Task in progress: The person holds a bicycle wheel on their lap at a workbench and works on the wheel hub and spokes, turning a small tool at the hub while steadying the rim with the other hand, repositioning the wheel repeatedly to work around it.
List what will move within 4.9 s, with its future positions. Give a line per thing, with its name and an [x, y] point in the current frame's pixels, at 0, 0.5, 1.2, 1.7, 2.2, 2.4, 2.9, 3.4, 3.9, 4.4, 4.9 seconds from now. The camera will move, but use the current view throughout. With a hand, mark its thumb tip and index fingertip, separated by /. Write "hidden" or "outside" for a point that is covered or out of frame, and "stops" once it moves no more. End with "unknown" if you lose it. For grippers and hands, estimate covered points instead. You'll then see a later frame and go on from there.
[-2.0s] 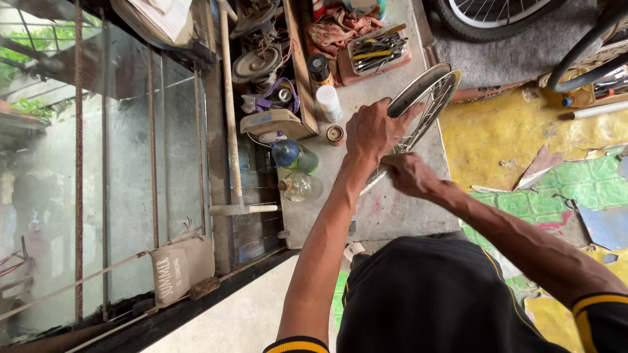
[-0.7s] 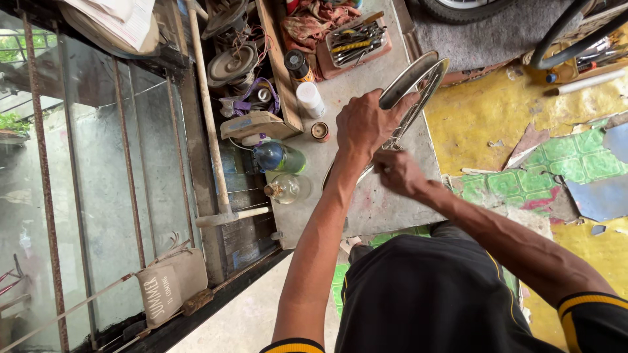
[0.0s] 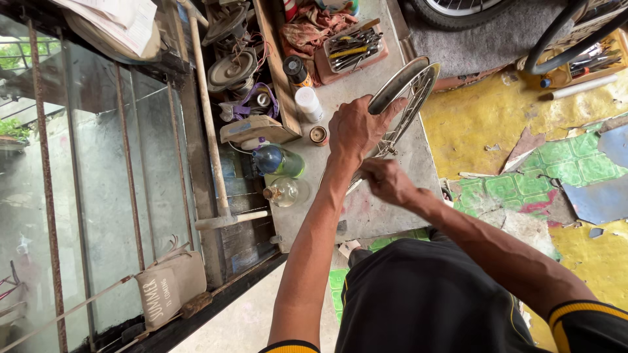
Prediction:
small hand brush: [361, 173] [409, 146] [392, 147] [390, 148] [395, 148] [400, 139] [395, 143] [392, 145] [394, 146] [398, 137] [399, 135]
left hand: [405, 101]/[377, 120] [405, 106]/[377, 119] [409, 124]/[372, 137] [411, 119]/[372, 132] [416, 119]/[382, 130] [410, 118]/[378, 132] [412, 117]/[375, 129] [415, 120]/[371, 132] [415, 119]/[373, 131] [410, 119]/[370, 132] [410, 117]/[368, 131]
right hand: [365, 168]/[359, 176] [412, 145]/[402, 139] [394, 142]/[392, 155] [394, 144]/[387, 142] [398, 141]/[393, 147] [402, 135]/[394, 142] [398, 139]/[390, 144] [400, 140]/[392, 138] [397, 142]/[392, 150] [399, 137]/[392, 142] [398, 134]/[391, 142]

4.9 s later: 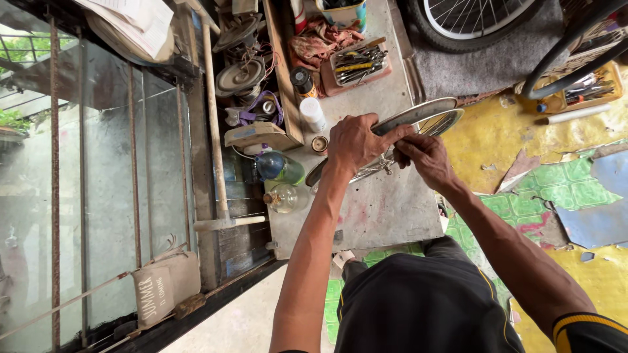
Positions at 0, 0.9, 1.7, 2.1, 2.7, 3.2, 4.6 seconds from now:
small hand brush: [398, 149] [397, 148] [393, 154] [390, 157] [395, 146] [397, 159] [386, 158]
right hand: [398, 148]/[391, 156] [398, 146]/[389, 149] [395, 151]/[387, 154] [392, 155]/[388, 163] [398, 148]/[391, 151] [403, 165]/[394, 158] [383, 161]/[378, 167]

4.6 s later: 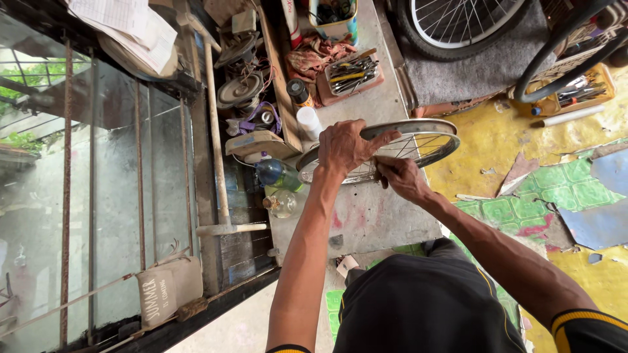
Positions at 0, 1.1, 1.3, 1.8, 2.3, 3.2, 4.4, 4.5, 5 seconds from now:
bare spoked bicycle wheel rim: [379, 152] [373, 146] [375, 146] [375, 145] [374, 147] [368, 132] stops
small hand brush: [383, 162] [377, 149] [373, 163] [373, 161] [371, 164] [374, 139] [375, 132] [375, 128] [370, 131]
left hand: [398, 139]/[358, 145] [389, 127]/[354, 138] [389, 128]/[355, 141] [391, 127]/[356, 140] [389, 132]/[358, 141] [386, 106]/[355, 119] [384, 104]/[355, 116] [381, 105]/[354, 119] [376, 100]/[361, 97]
right hand: [379, 166]/[375, 171] [381, 152]/[371, 154] [378, 162]/[370, 162] [379, 162]/[370, 158] [376, 166]/[367, 165] [379, 139]/[372, 141] [378, 131]/[370, 133] [378, 132]/[371, 135] [372, 133]/[366, 140]

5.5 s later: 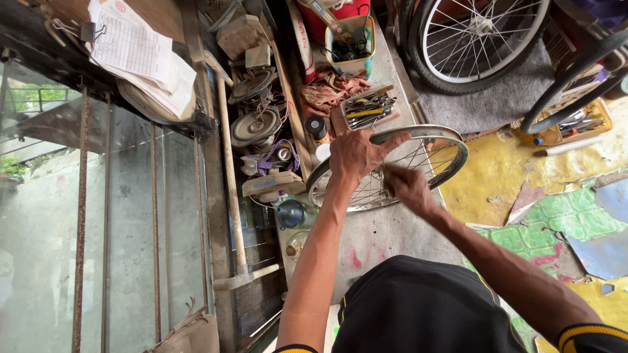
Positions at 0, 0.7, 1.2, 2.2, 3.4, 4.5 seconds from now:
left hand: [405, 139]/[390, 119] [407, 145]/[372, 156] [407, 146]/[370, 156] [402, 145]/[366, 156] [407, 147]/[370, 154] [406, 148]/[367, 160]
right hand: [391, 173]/[383, 183] [391, 169]/[382, 169] [394, 168]/[384, 171] [390, 175]/[379, 170] [397, 171]/[388, 174] [388, 182]/[383, 175]

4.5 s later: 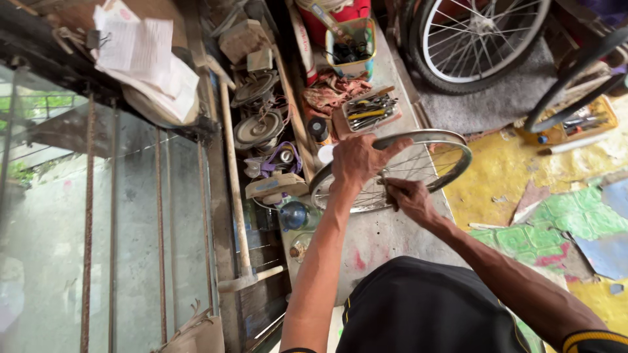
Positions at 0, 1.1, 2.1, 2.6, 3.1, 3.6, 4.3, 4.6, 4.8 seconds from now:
small hand brush: [387, 183] [383, 189] [402, 165] [404, 167] [392, 179] [402, 179] [400, 181] [406, 173] [404, 176]
left hand: [408, 148]/[369, 161] [422, 162]/[394, 154] [410, 160]/[375, 153] [416, 158]/[382, 155] [409, 159]/[378, 155] [417, 166]/[384, 163] [421, 161]/[389, 158] [419, 161]/[381, 163] [420, 164]/[386, 162]
right hand: [391, 182]/[386, 176] [392, 194]/[384, 194] [403, 166]/[396, 171] [407, 164]/[401, 172] [402, 178]/[395, 176] [407, 180]/[400, 184] [410, 179]/[403, 175] [410, 173]/[403, 184] [409, 177]/[404, 188]

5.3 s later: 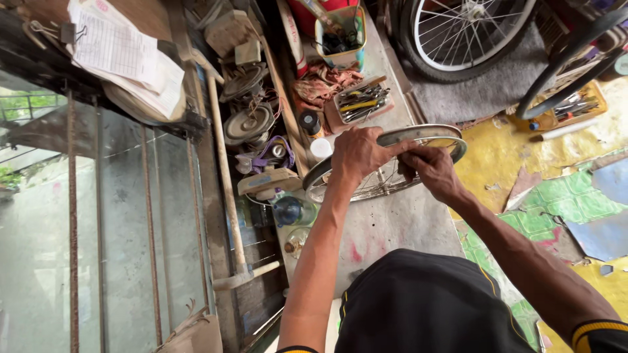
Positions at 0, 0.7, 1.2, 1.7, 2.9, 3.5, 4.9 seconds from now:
small hand brush: [402, 159] [392, 170] [399, 166] [400, 159] [395, 164] [398, 158] [392, 167]

